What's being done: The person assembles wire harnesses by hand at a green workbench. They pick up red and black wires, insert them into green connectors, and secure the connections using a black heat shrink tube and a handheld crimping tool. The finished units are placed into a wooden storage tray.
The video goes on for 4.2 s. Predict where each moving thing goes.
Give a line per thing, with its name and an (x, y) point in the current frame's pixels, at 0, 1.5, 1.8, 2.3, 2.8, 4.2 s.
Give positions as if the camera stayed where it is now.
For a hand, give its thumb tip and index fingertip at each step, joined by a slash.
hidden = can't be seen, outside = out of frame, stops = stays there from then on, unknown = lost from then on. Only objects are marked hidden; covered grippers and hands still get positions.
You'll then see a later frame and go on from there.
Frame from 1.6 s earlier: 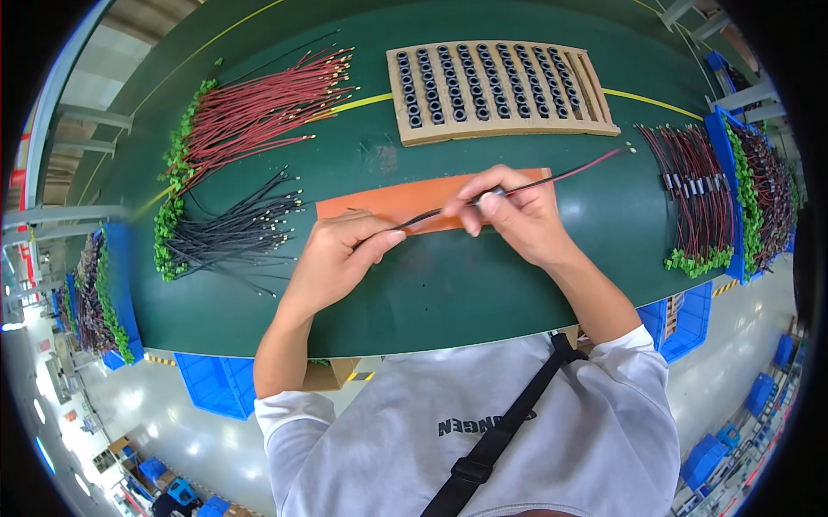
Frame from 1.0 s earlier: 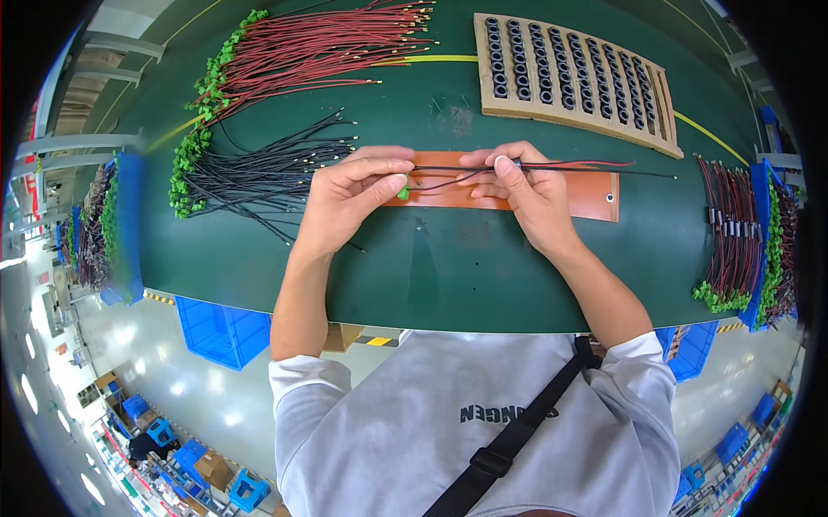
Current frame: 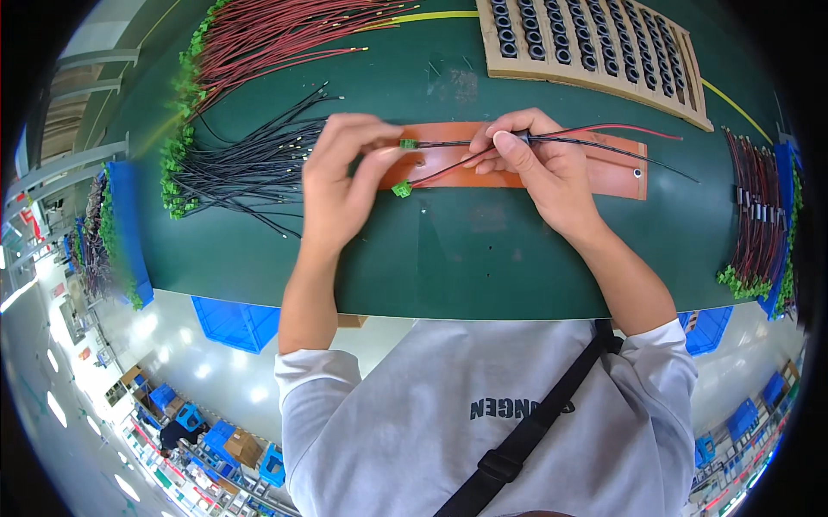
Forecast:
red and black wire harness with ferrite ring and green connectors: (520, 137) (481, 164) (484, 161) (492, 159) (489, 152) (501, 156)
left hand: (397, 159)/(391, 130) (442, 162)/(473, 126) (348, 106)/(359, 66) (351, 124)/(350, 109) (451, 156)/(440, 145) (504, 166)/(505, 134)
right hand: (500, 135)/(485, 132) (465, 168)/(468, 159) (474, 160)/(480, 173) (478, 144)/(483, 141) (488, 121)/(485, 136) (597, 131)/(593, 123)

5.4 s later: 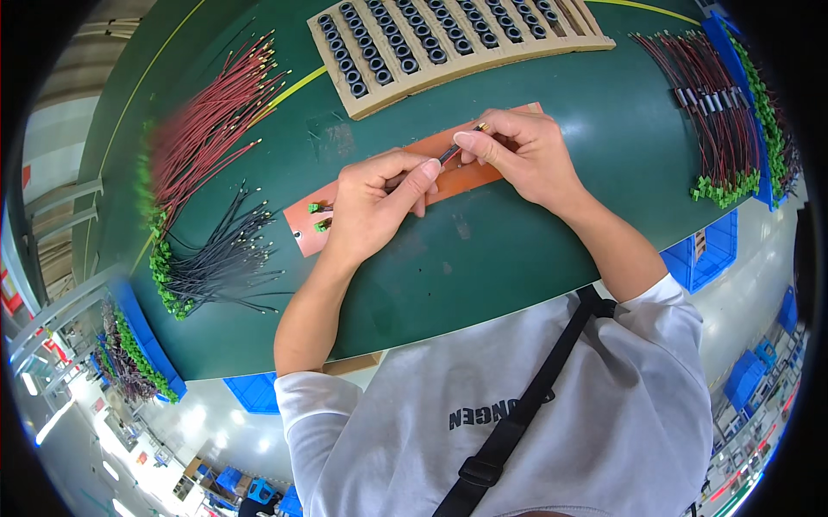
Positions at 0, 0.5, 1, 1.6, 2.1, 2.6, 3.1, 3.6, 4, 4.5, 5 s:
red and black wire harness with ferrite ring and green connectors: (427, 168) (395, 189) (394, 188) (399, 184) (427, 166) (438, 165) (448, 163) (446, 170) (444, 171) (438, 170) (437, 169)
left hand: (429, 167)/(438, 169) (389, 208)/(384, 201) (373, 195)/(370, 187) (393, 192)/(385, 193) (425, 174)/(429, 167) (437, 176)/(432, 141) (441, 184)/(442, 164) (441, 195)/(439, 179) (433, 196)/(437, 177) (435, 176)/(430, 164) (439, 176)/(434, 157)
right hand: (459, 141)/(464, 145) (475, 147)/(489, 148) (474, 145)/(489, 145) (472, 149)/(486, 149) (489, 145)/(502, 145) (494, 144)/(506, 143) (465, 156)/(478, 152) (462, 159)/(475, 155) (464, 157)/(477, 155) (465, 156)/(478, 156) (480, 148)/(491, 144)

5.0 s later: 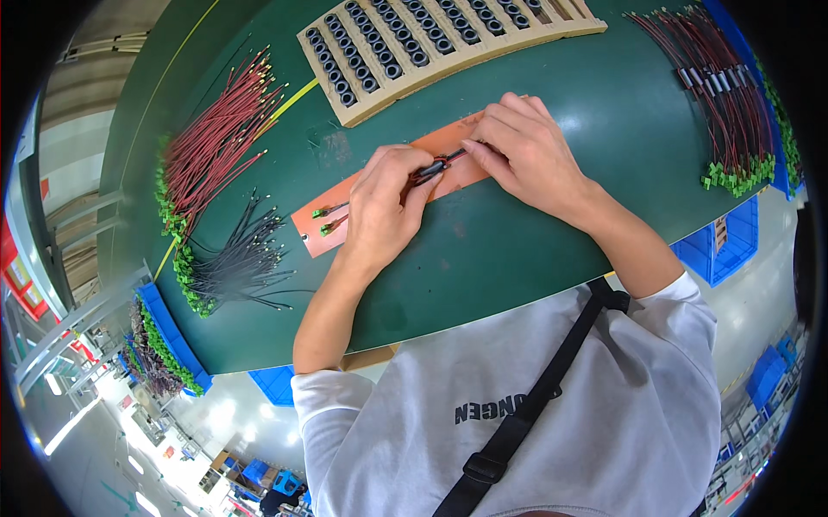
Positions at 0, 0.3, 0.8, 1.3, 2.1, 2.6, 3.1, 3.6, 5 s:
left hand: (434, 175)/(425, 158) (436, 175)/(423, 148) (433, 172)/(432, 162) (433, 175)/(438, 157) (428, 175)/(425, 160) (411, 185)/(414, 175) (411, 176)/(407, 169) (420, 183)/(415, 173) (393, 187)/(388, 158)
right hand: (473, 145)/(483, 140) (478, 140)/(487, 136) (477, 140)/(488, 137) (477, 140)/(486, 136) (484, 137)/(499, 135) (485, 135)/(496, 132) (487, 134)/(498, 133) (487, 134)/(498, 132) (507, 122)/(526, 131)

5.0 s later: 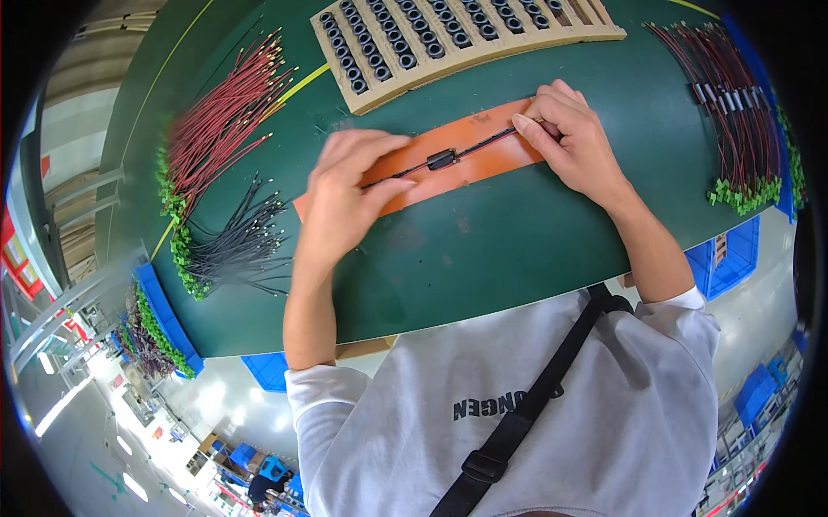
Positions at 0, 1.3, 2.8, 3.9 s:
red and black wire harness with ferrite ring and green connectors: (441, 159) (443, 158) (450, 155) (491, 135)
left hand: (400, 178)/(396, 149) (431, 162)/(437, 148) (478, 126)/(486, 115) (507, 120)/(503, 136)

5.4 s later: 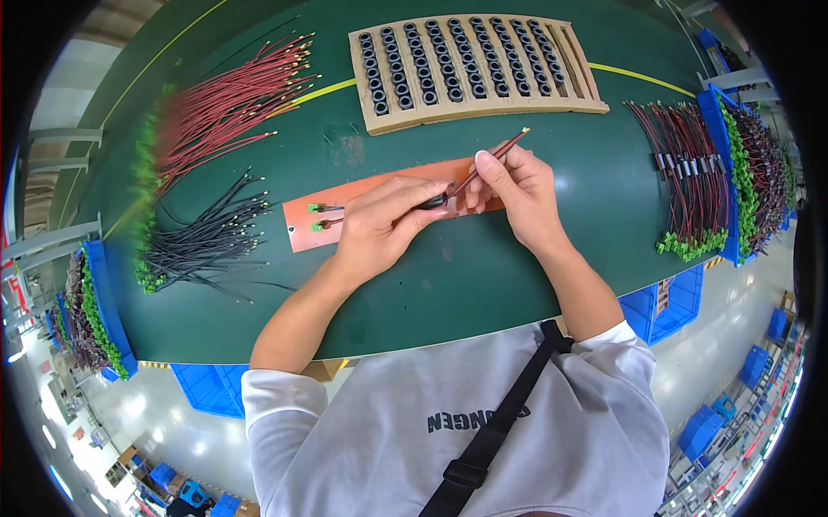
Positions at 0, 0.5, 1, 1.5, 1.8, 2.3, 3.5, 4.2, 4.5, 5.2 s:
red and black wire harness with ferrite ring and green connectors: (436, 200) (437, 205) (429, 189) (429, 196) (430, 196) (431, 194) (426, 199) (419, 197) (413, 188) (427, 204)
left hand: (434, 206)/(442, 179) (436, 212)/(443, 181) (428, 202)/(437, 174) (429, 211)/(441, 180) (435, 213)/(445, 177) (428, 194)/(443, 180) (431, 215)/(440, 187) (427, 205)/(433, 188) (418, 197)/(429, 183) (439, 219)/(445, 194)
right hand: (482, 154)/(472, 173) (494, 145)/(471, 164) (495, 144)/(476, 156) (507, 135)/(486, 148) (507, 138)/(487, 149) (504, 140)/(485, 151) (498, 140)/(488, 147) (488, 151)/(477, 153) (493, 150)/(475, 153) (501, 146)/(479, 170)

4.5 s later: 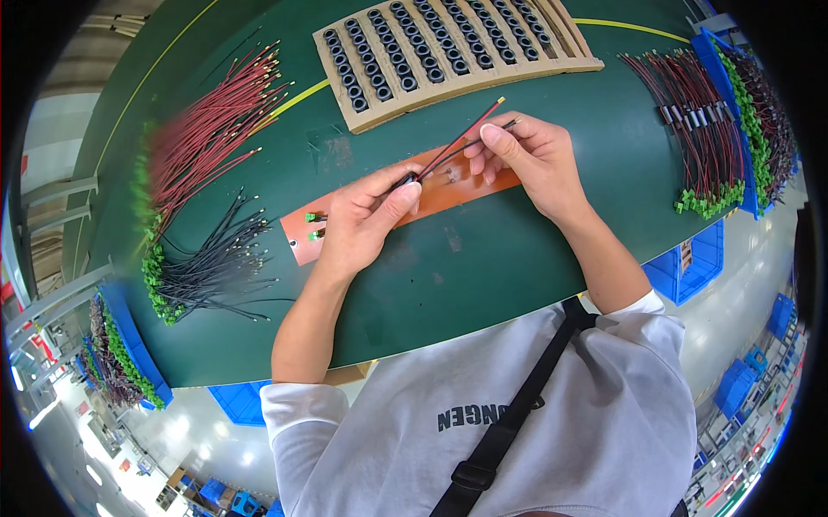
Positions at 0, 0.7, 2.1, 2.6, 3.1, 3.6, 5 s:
red and black wire harness with ferrite ring and green connectors: (408, 182) (425, 196) (423, 180) (424, 184) (474, 189) hidden hidden
left hand: (415, 190)/(425, 174) (441, 210)/(443, 182) (432, 191)/(432, 159) (423, 197)/(425, 168) (440, 239)/(423, 172) (464, 242)/(487, 234) (465, 240)/(482, 230)
right hand: (485, 128)/(468, 135) (493, 123)/(475, 152) (513, 121)/(488, 131) (503, 129)/(480, 135) (466, 197)/(445, 175) (759, 102)/(760, 103) (652, 57)/(650, 49)

